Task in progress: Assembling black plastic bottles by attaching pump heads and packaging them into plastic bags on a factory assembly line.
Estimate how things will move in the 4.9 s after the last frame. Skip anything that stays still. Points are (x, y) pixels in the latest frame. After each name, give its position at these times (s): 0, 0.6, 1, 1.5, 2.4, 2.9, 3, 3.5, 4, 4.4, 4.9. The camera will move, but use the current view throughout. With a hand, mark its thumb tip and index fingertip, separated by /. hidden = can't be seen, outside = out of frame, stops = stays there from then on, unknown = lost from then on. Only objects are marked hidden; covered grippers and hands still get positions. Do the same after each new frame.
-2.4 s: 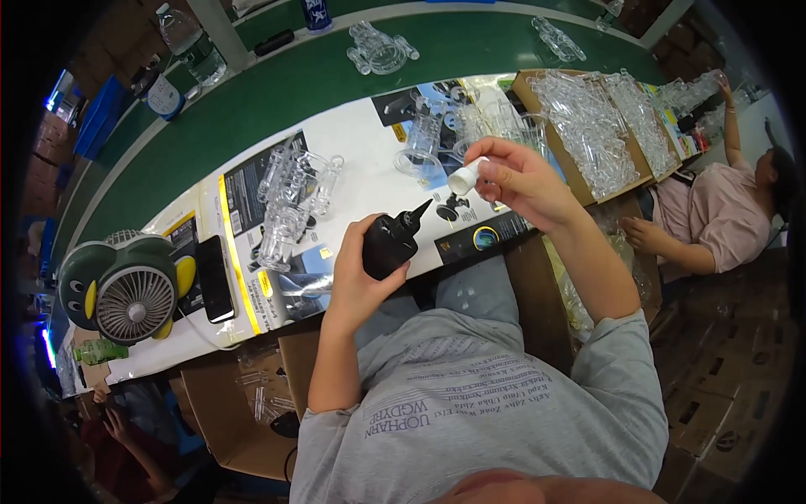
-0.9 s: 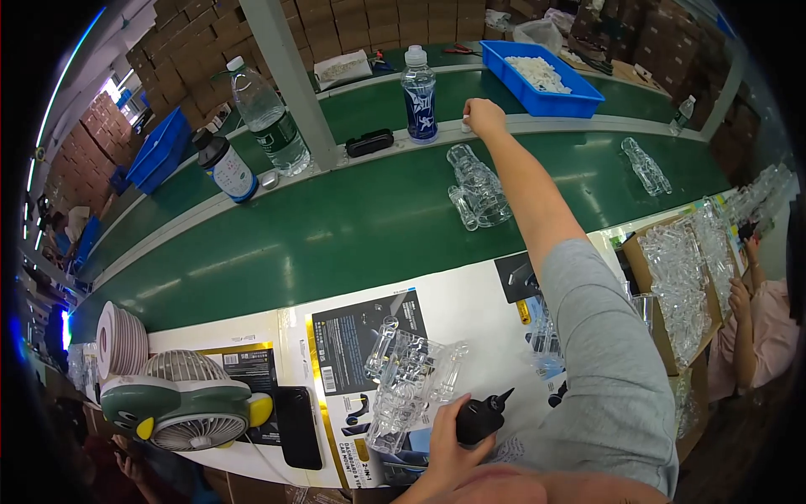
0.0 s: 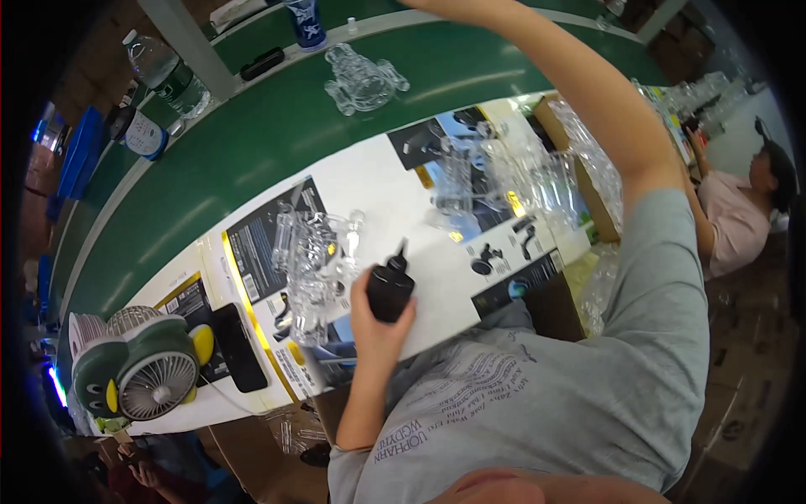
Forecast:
black glue bottle with nozzle: (390, 290) (461, 267) (551, 234) (613, 171) (546, 106) (516, 135) (521, 135) (506, 151) stops
assembled clear plastic robot figure: (315, 271) (315, 271) (324, 256) (271, 267) (274, 276) stops
clear plastic cup-shaped base: (451, 189) (451, 189) (451, 189) (451, 189) (381, 189) stops
left hand: (411, 300)/(371, 270) (484, 297)/(436, 247) (366, 280)/(322, 258) (296, 295)/(252, 278) (400, 204)/(388, 167) (394, 197)/(363, 169) (394, 196)/(363, 171) unknown
right hand: outside (475, 282)/(454, 281) (528, 249)/(553, 216) (645, 214)/(614, 151) (553, 92)/(527, 77) (511, 125)/(502, 103) (522, 123)/(512, 101) (499, 144)/(492, 120) (496, 148)/(492, 123) (495, 147)/(490, 123) (501, 139)/(491, 119)

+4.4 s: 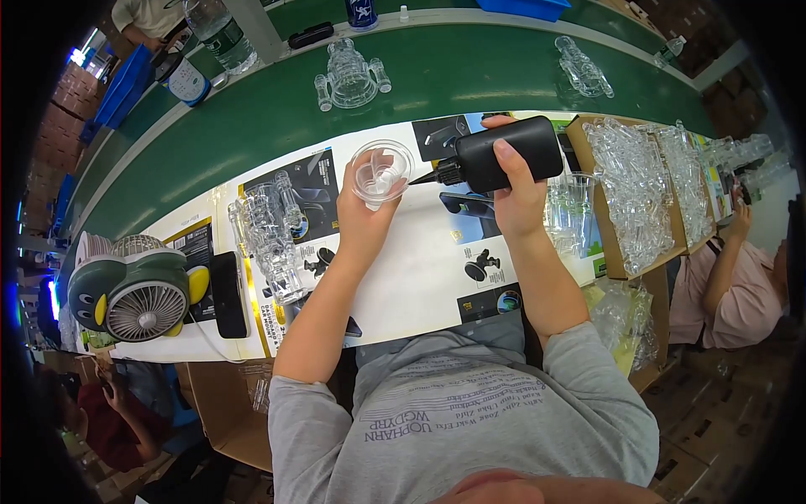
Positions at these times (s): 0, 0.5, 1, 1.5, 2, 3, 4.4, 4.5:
black glue bottle with nozzle: (505, 155) (508, 153) (510, 150) (512, 146) (516, 142) stops
clear plastic cup-shaped base: (380, 171) (379, 173) (383, 173) (387, 175) (392, 171) (400, 162) (399, 176) (400, 176)
left hand: (404, 184)/(379, 153) (403, 186)/(378, 154) (403, 186)/(380, 155) (404, 189)/(382, 157) (402, 190)/(372, 155) (391, 181)/(365, 150) (372, 176)/(378, 151) (372, 177)/(378, 151)
right hand: (497, 147)/(498, 124) (502, 140)/(497, 119) (503, 141)/(501, 119) (509, 136)/(503, 115) (512, 129)/(505, 110) (514, 127)/(510, 107) (515, 128)/(503, 111) (515, 127)/(503, 111)

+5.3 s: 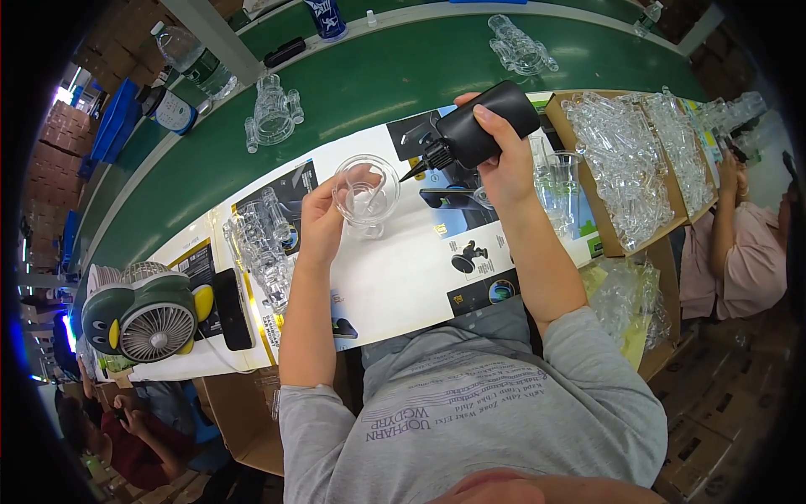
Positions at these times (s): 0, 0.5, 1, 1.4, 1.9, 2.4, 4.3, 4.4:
black glue bottle with nozzle: (485, 126) (483, 127) (478, 133) (471, 140) (458, 156) (460, 156) (450, 163) (451, 162)
clear plastic cup-shaped base: (366, 192) (370, 209) (375, 235) (380, 254) (386, 276) (387, 276) (400, 303) (400, 303)
left hand: (348, 189)/(364, 168) (356, 204)/(377, 185) (366, 223)/(389, 220) (369, 238)/(392, 238) (381, 261)/(401, 262) (380, 259)/(403, 264) unknown
right hand: (480, 111)/(463, 99) (480, 112)/(458, 103) (473, 119)/(448, 114) (466, 128)/(440, 124) (449, 146)/(425, 145) (451, 148)/(428, 142) (448, 156)/(419, 146) (449, 156)/(419, 145)

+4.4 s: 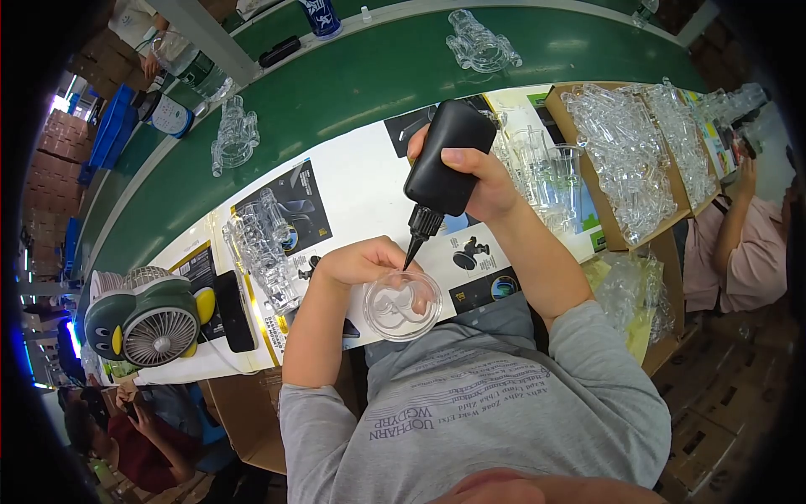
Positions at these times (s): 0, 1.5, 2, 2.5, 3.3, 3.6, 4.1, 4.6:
black glue bottle with nozzle: (450, 159) (442, 135) (397, 157) (405, 163) stops
clear plastic cup-shaped base: (402, 302) (400, 300) (377, 260) (416, 122) (374, 138) (364, 176) (369, 220) (376, 220)
clear plastic robot body with arms: (234, 136) (234, 136) (234, 136) (234, 136) (222, 141) (216, 97) (255, 159) (256, 157)
left hand: (398, 286)/(421, 293) (395, 283)/(420, 289) (369, 226)/(392, 214) (325, 107)/(320, 90) (233, 129)/(207, 129) (193, 84)/(204, 77) (178, 154)/(213, 102) (177, 160)/(217, 98)
right hand: (448, 153)/(417, 142) (445, 128)/(417, 115) (415, 162)/(383, 137) (399, 158)/(396, 130) (383, 201)/(386, 163) (376, 209)/(366, 184) (371, 219)/(361, 225) (376, 227)/(372, 231)

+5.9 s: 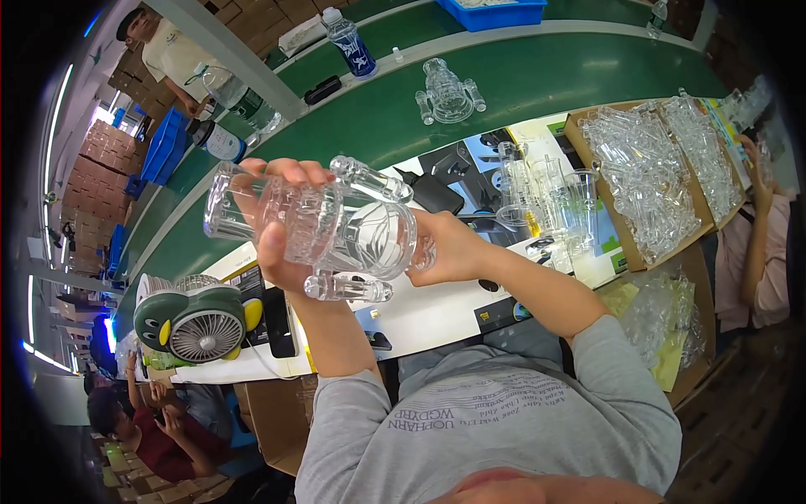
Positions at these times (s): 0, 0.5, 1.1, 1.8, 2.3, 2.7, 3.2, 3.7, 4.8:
black glue bottle with nozzle: (436, 195) (436, 195) (430, 197) (436, 192) (437, 197) (408, 197) (442, 134) (541, 114) (484, 173)
clear plastic cup-shaped base: (401, 242) (399, 250) (259, 161) (276, 165) (261, 180) stops
clear plastic robot body with arms: (312, 226) (309, 232) (305, 97) (329, 144) (306, 159) stops
clear plastic cup-shaped base: (514, 193) (514, 193) (514, 193) (514, 193) (514, 193) (514, 193) (514, 193) (509, 198) (374, 206)
left hand: (273, 236)/(255, 158) (268, 258)/(252, 169) (323, 105)/(307, 69) (348, 152)/(349, 117) (414, 209)/(437, 186) (389, 212)/(404, 181) (418, 180)/(428, 165) (496, 203)/(512, 188) (399, 212)/(371, 187)
right hand: (413, 273)/(396, 236) (411, 285)/(394, 239) (430, 200)/(423, 177) (446, 183)/(439, 167) (460, 169)/(450, 145) (432, 174)/(437, 139) (449, 148)/(456, 132) (562, 108)/(549, 110) (467, 169)/(467, 146)

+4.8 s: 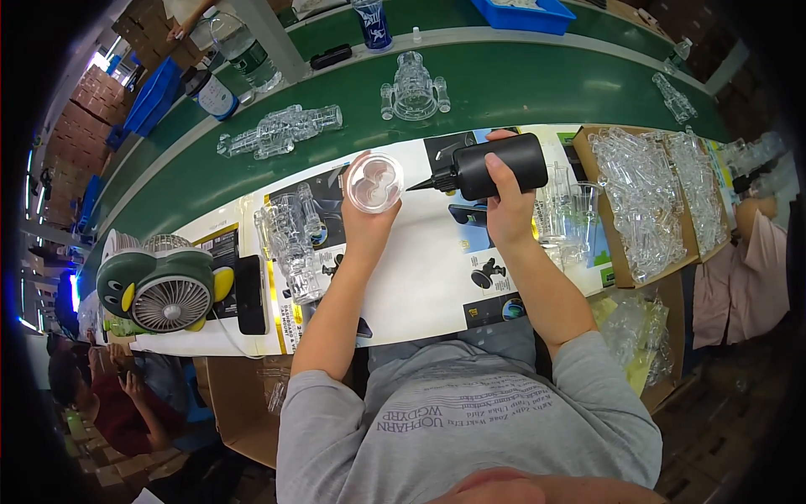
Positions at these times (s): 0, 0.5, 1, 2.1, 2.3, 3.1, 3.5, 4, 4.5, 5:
black glue bottle with nozzle: (497, 168) (495, 168) (494, 170) (500, 162) (505, 159) (508, 154) stops
clear plastic cup-shaped base: (374, 183) (382, 186) hidden (390, 191) (391, 188) (391, 178) (390, 177) (393, 179) (393, 183) (393, 187)
right hand: (486, 160)/(487, 137) (484, 163)/(489, 139) (484, 163)/(490, 139) (491, 156)/(495, 133) (498, 152)/(501, 131) (502, 143)/(502, 127) (502, 145)/(501, 126) (503, 142)/(502, 125) stops

